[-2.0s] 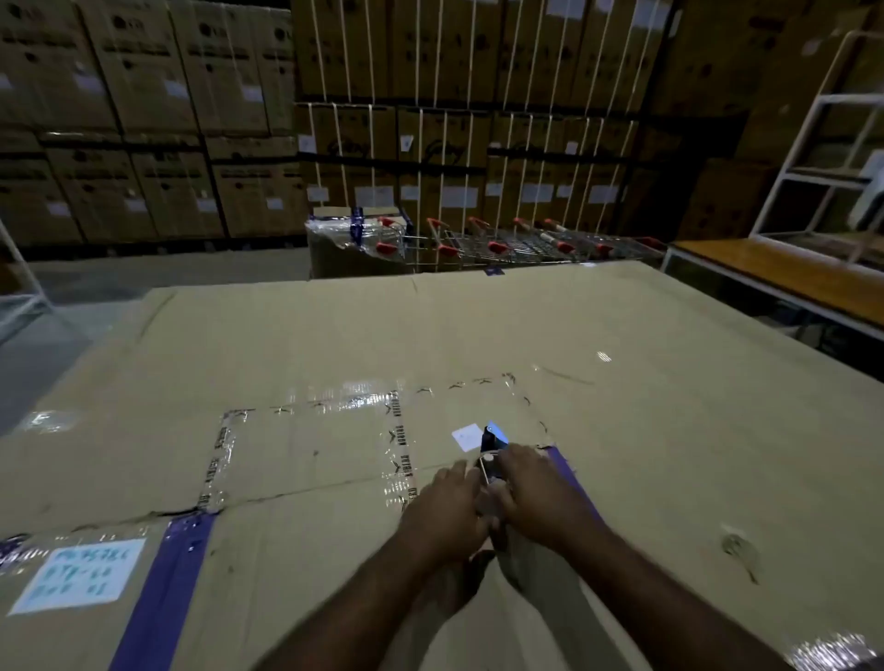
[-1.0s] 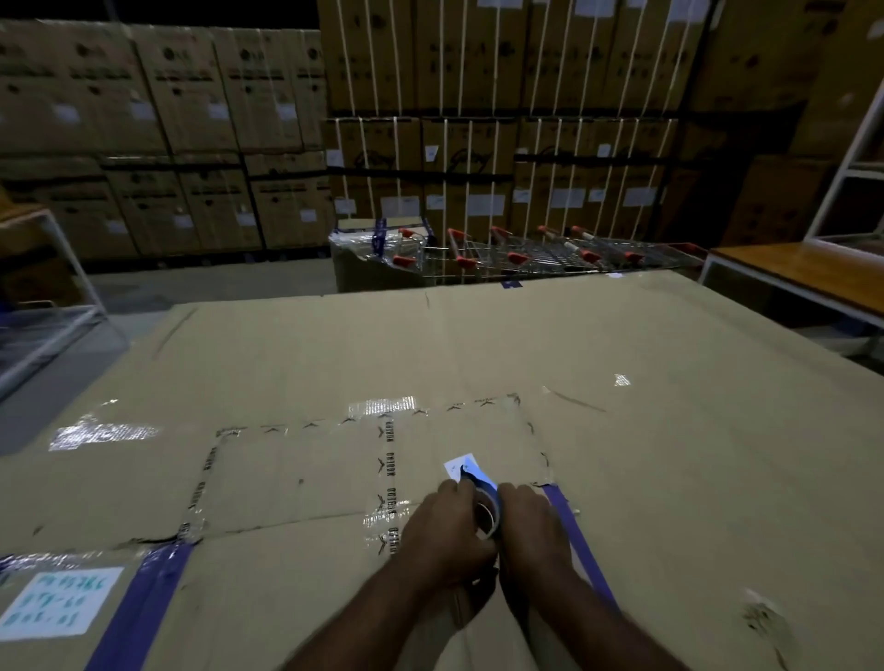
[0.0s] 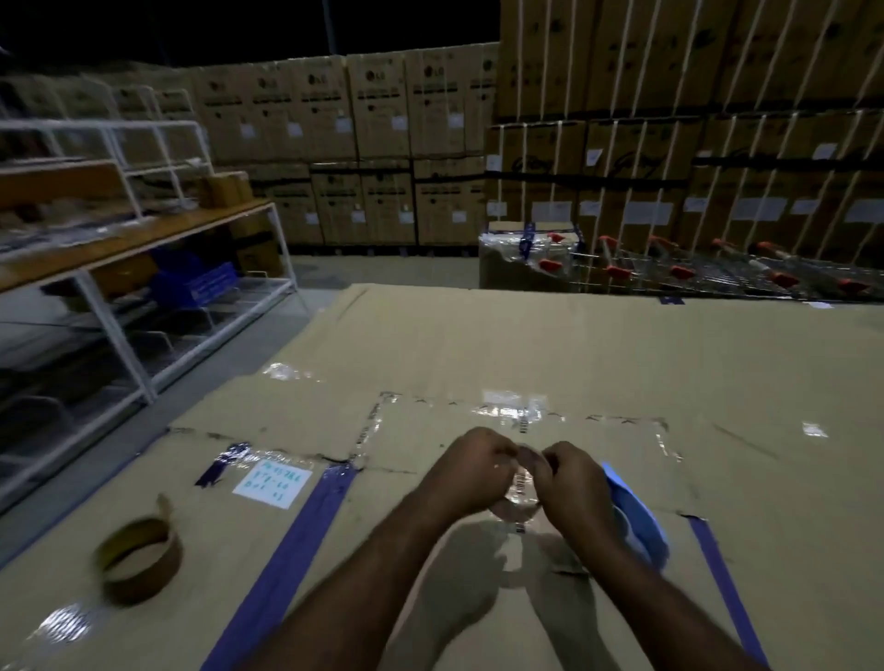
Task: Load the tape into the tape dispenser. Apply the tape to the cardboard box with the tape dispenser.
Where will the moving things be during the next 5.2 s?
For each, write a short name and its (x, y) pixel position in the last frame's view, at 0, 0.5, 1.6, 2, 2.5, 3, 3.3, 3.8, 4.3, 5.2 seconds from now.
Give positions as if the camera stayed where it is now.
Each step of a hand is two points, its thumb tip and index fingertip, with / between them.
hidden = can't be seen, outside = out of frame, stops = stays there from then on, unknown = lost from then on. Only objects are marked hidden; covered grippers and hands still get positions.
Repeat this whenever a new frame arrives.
pale tape roll: (515, 491) (306, 488) (249, 490) (263, 492) stops
brown tape roll: (138, 559) (138, 559) (142, 558) (247, 479) (440, 500) (563, 546) (605, 560) (682, 559) (670, 557) (646, 561)
left hand: (506, 464)/(519, 456) (261, 468)/(290, 456) (139, 543)/(127, 531) (215, 472)/(215, 485) (397, 472)/(404, 467) (498, 473)/(507, 464) (529, 503)/(534, 493) (595, 492)/(604, 488) (598, 478)/(611, 480) (603, 472)/(613, 473)
right hand: (533, 456)/(537, 472) (313, 456)/(320, 478) (176, 514)/(189, 533) (259, 465)/(256, 460) (454, 491)/(447, 478) (573, 533)/(554, 522) (610, 540)/(599, 530) (707, 544)/(694, 531) (680, 537)/(684, 527) (641, 515)/(660, 505)

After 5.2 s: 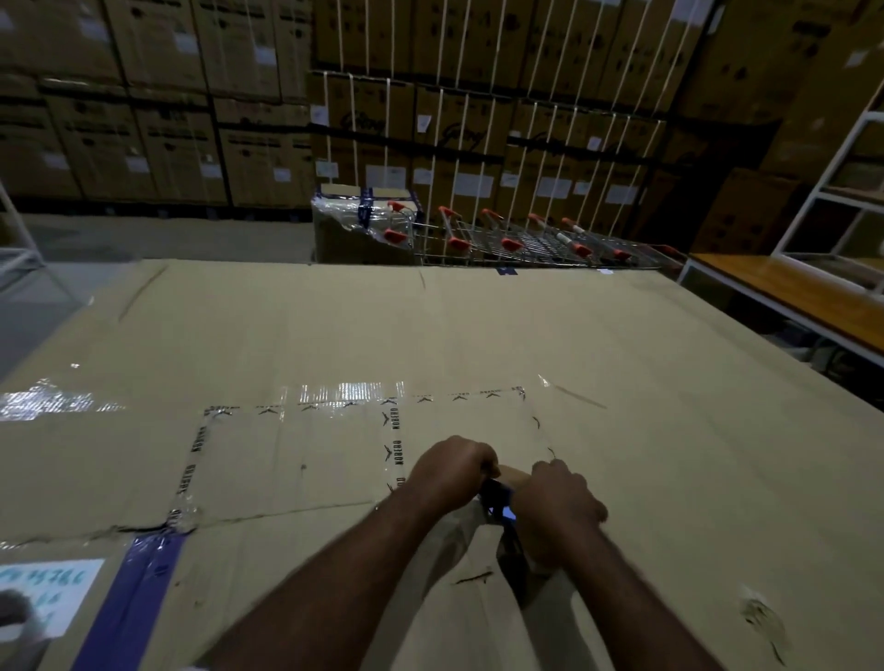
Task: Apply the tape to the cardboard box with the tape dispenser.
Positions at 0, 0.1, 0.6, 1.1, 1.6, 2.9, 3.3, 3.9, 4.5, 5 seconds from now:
blue tape dispenser: (501, 508) (501, 508) (501, 508) (501, 508) (501, 508) (501, 508) (496, 488) (501, 485) (512, 484) (500, 495)
brown tape roll: (533, 542) (535, 544) (527, 531) (526, 533) (522, 534) (521, 537) (505, 539) (522, 550) (522, 533) (524, 542)
left hand: (487, 464)/(495, 463) (489, 462)/(496, 460) (488, 469)/(484, 471) (472, 493)/(480, 486) (467, 501)/(473, 490) (463, 494)/(463, 489) (459, 493)/(461, 488) (471, 484)/(465, 482) (459, 473)/(444, 471) (456, 476)/(433, 455)
right hand: (525, 500)/(537, 483) (529, 509)/(540, 485) (522, 490)/(531, 477) (508, 497)/(524, 482) (492, 500)/(522, 484) (506, 508)/(529, 481) (505, 505)/(519, 482) (503, 493)/(519, 480) (529, 507)/(533, 474) (527, 510)/(534, 508)

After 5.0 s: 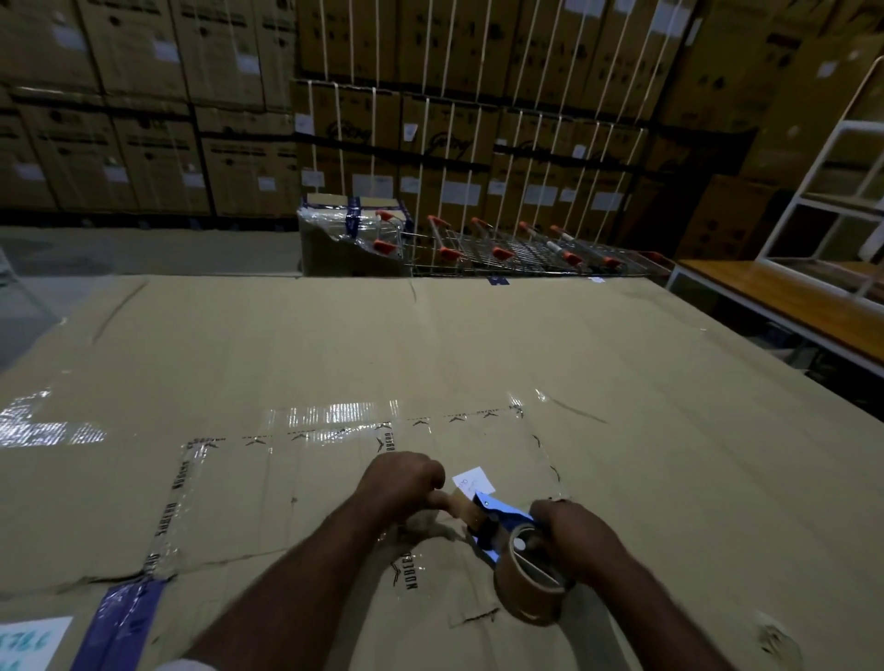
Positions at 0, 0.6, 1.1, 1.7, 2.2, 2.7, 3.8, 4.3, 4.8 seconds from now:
blue tape dispenser: (506, 527) (490, 512) (453, 536) (465, 589) (490, 630) outside outside outside outside
brown tape roll: (532, 576) (510, 558) (464, 585) hidden hidden hidden hidden hidden hidden
left hand: (457, 505)/(432, 483) (386, 474)/(365, 529) (433, 497)/(443, 515) (431, 492)/(415, 514) (448, 497)/(438, 521) (463, 529)/(460, 547) outside outside outside
right hand: (533, 540)/(541, 538) (512, 524)/(508, 515) (452, 570)/(477, 530) (450, 614)/(491, 584) (462, 656)/(502, 620) outside outside unknown

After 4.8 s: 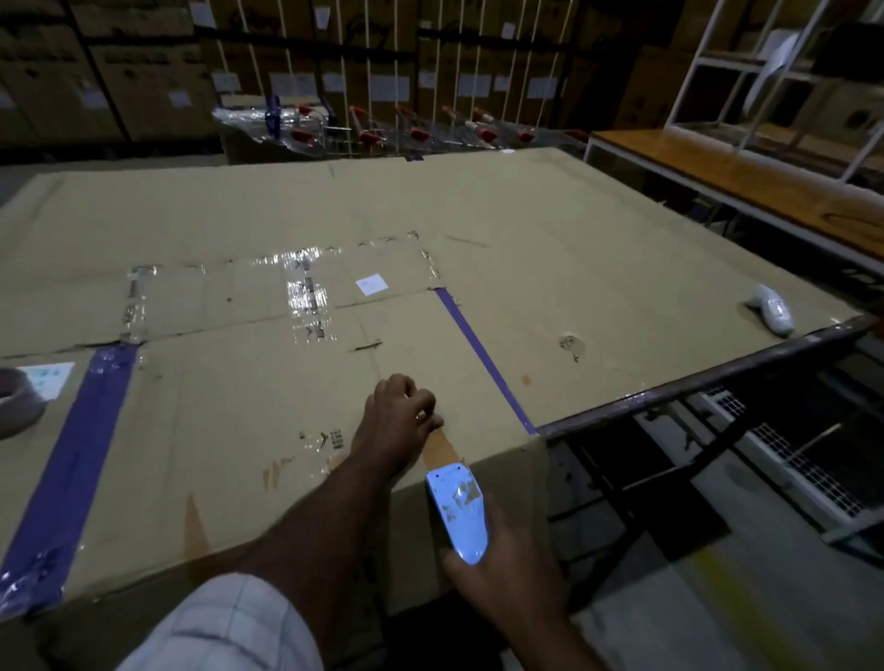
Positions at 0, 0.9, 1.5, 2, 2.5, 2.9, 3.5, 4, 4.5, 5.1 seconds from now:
blue tape dispenser: (457, 513) (475, 557) (484, 569) (482, 570) (472, 552) (464, 540) (468, 560) (498, 451) (441, 368) (372, 303)
brown tape roll: hidden hidden hidden hidden hidden hidden hidden (499, 521) (431, 413) (363, 338)
left hand: (435, 423)/(425, 413) (440, 446)/(433, 419) (437, 441)/(432, 412) (459, 491)/(432, 413) (451, 517)/(430, 412) (452, 508)/(430, 412) (456, 505)/(427, 410) (395, 368)/(412, 385) (431, 396)/(436, 382) (359, 323)/(364, 317)
right hand: (459, 559)/(468, 506) (467, 604)/(487, 535) (474, 611)/(489, 536) (480, 602)/(488, 567) (463, 582)/(476, 560) (454, 568)/(472, 549) (466, 583)/(478, 580) (489, 488)/(507, 475) (451, 375)/(434, 387) (381, 310)/(371, 329)

